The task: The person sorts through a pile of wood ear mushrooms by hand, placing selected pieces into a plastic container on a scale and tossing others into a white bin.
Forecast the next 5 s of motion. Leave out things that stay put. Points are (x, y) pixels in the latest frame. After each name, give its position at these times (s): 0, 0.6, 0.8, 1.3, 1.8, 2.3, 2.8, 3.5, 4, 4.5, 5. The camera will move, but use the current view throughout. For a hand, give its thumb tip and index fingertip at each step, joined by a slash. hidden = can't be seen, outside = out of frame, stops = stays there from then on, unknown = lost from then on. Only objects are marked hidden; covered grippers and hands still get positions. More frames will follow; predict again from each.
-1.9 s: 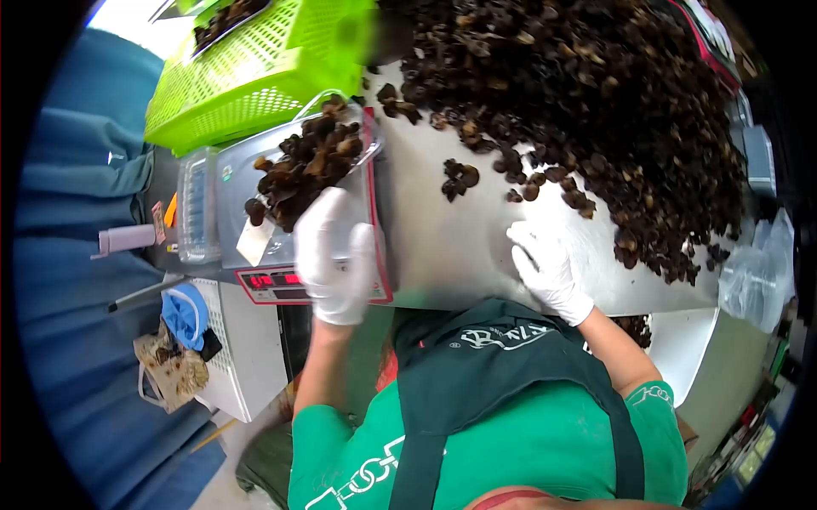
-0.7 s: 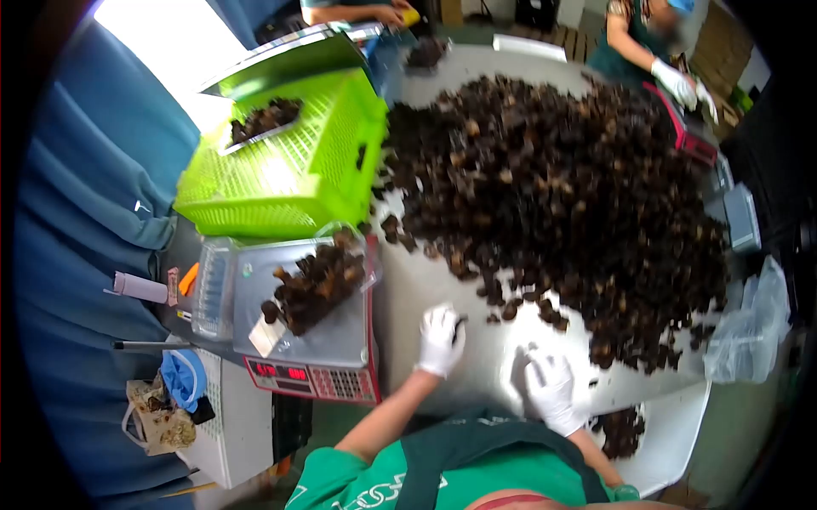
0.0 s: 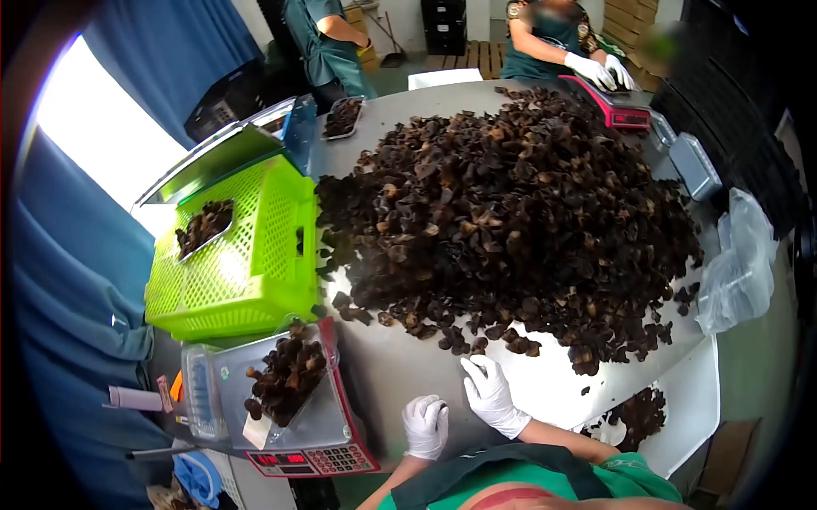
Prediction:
left hand: (446, 410)/(444, 405) (444, 409)/(445, 395) (440, 409)/(446, 393) (445, 409)/(443, 398) (452, 412)/(446, 393) (443, 410)/(440, 387) (450, 410)/(448, 394) (437, 410)/(436, 392) (438, 418)/(440, 397) (268, 402)/(237, 391) (277, 405)/(243, 387)
right hand: (468, 379)/(463, 361) (465, 386)/(459, 378) (465, 390)/(457, 381) (462, 392)/(455, 383) (460, 393)/(455, 382) (461, 389)/(455, 381) (462, 391)/(455, 381) (463, 391)/(457, 381) (462, 389)/(455, 382) (445, 381)/(435, 374) (312, 354)/(290, 345)

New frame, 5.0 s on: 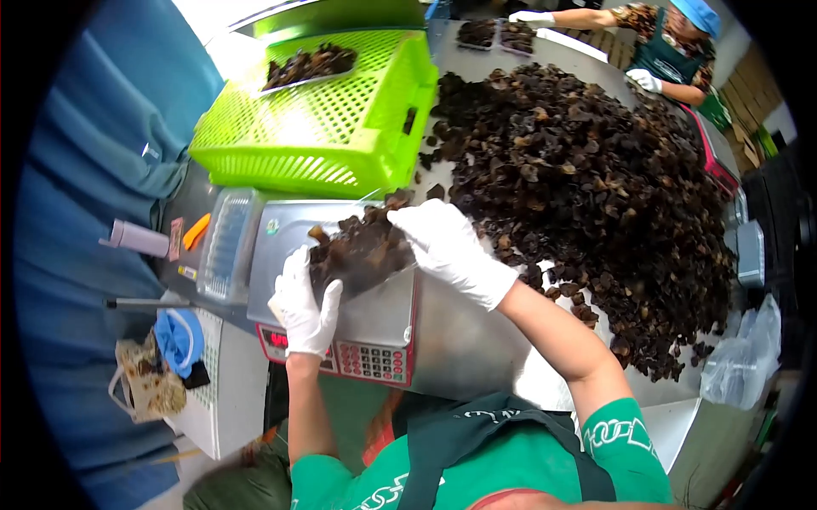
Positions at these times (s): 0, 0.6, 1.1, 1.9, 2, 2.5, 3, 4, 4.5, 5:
left hand: (334, 281)/(301, 248) (510, 348)/(519, 317) (528, 334)/(539, 309) (518, 351)/(529, 337) (517, 350)/(528, 337) (518, 348)/(527, 334) (520, 347)/(530, 333) (518, 350)/(527, 335) (519, 352)/(525, 341) (525, 354)/(523, 350)
right hand: (413, 234)/(394, 215) (506, 339)/(503, 328) (547, 363)/(548, 352) stops

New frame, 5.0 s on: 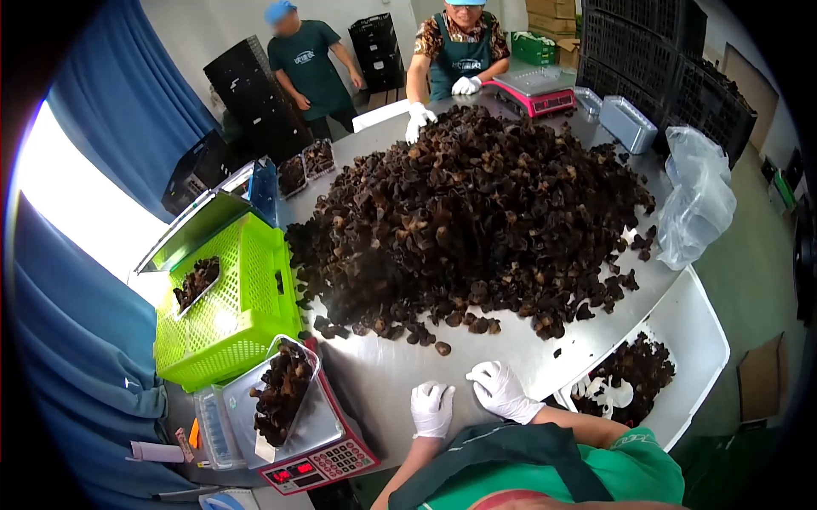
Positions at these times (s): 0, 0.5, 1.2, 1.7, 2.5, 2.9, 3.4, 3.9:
clear plastic tray filled with mushrooms: (282, 393) (282, 393) (282, 393) (284, 392) (282, 387) (284, 396) (283, 396) (228, 339)
left hand: (452, 389)/(446, 388) (443, 386)/(440, 383) (432, 391)/(430, 384) (315, 417)/(298, 405) (286, 380)/(256, 363) (231, 461)/(217, 460) (268, 444)/(262, 434) (205, 385)/(201, 375)
right hand: (477, 385)/(470, 378) (478, 385)/(469, 378) (440, 385)/(427, 377) (313, 362)/(298, 358) (362, 339)/(354, 333) (351, 338)/(344, 332) (309, 359)/(310, 350) (255, 313)/(258, 310)

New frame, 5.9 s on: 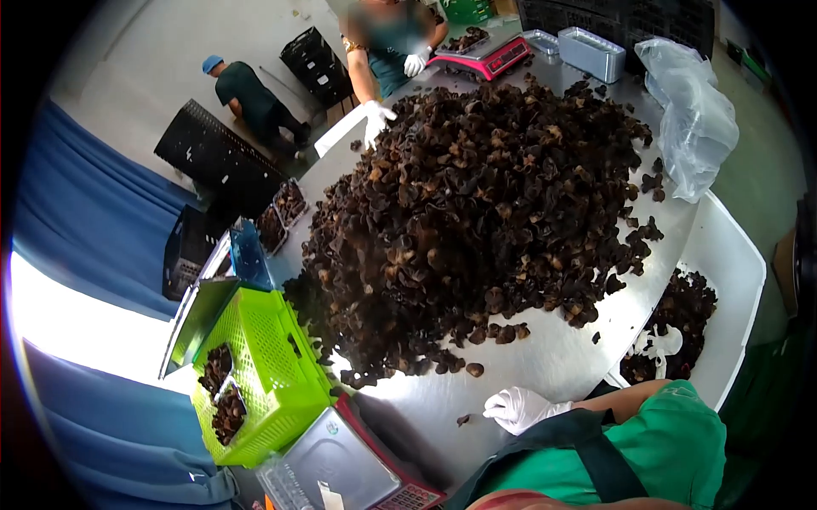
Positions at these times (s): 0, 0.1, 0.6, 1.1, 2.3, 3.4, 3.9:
empty clear plastic tray: (283, 487) (302, 479) (311, 468) stops

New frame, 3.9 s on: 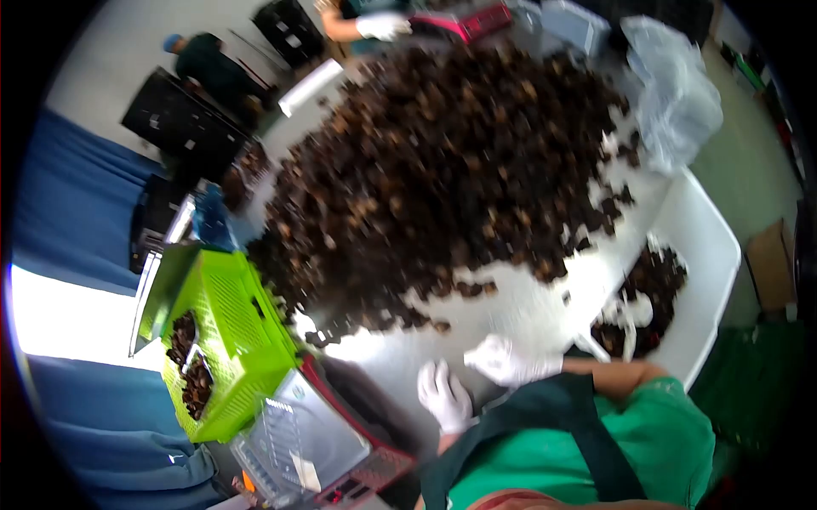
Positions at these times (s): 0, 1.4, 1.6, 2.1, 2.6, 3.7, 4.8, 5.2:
handful of wood ear mushrooms: hidden hidden hidden hidden hidden (433, 352) (442, 368) (442, 368)
left hand: (453, 377)/(445, 364) (465, 375)/(448, 357) (462, 372)/(439, 356) (463, 370)/(436, 353) (463, 371)/(439, 351) (456, 366)/(416, 351) (401, 304)/(390, 286) (388, 321)/(378, 307)
right hand: (481, 366)/(471, 360) (618, 282)/(635, 263) (576, 302)/(587, 273) (493, 351)/(492, 322) (495, 350)/(492, 324) (455, 353)/(442, 340) (419, 293)/(406, 279) (417, 310)/(406, 294)

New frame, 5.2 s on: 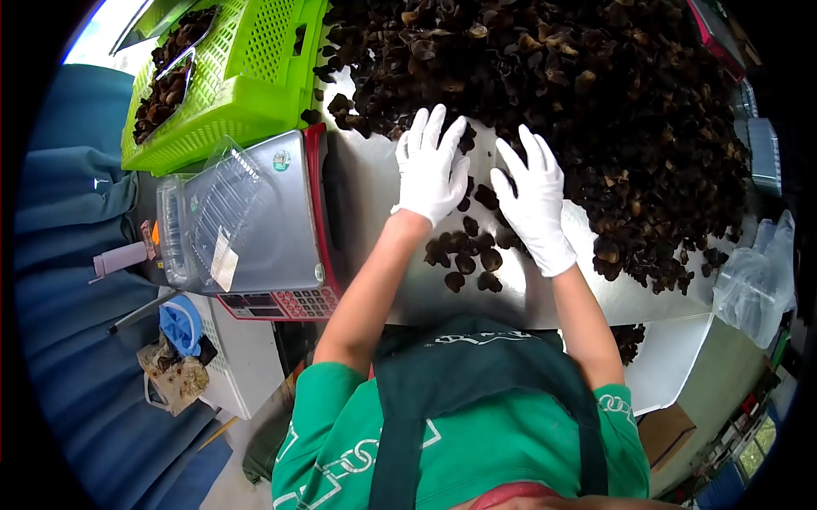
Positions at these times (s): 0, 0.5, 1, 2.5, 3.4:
handful of wood ear mushrooms: (465, 252) (465, 252) (465, 252) (434, 237) (429, 238)
left hand: (454, 161)/(461, 139) (459, 193)/(459, 163) (431, 140)/(426, 114) (514, 266)/(520, 234) (477, 279)/(481, 253)
right hand: (496, 179)/(500, 154) (481, 192)/(478, 166) (458, 173)/(464, 148) (569, 231)/(560, 217) (522, 219)/(521, 195)

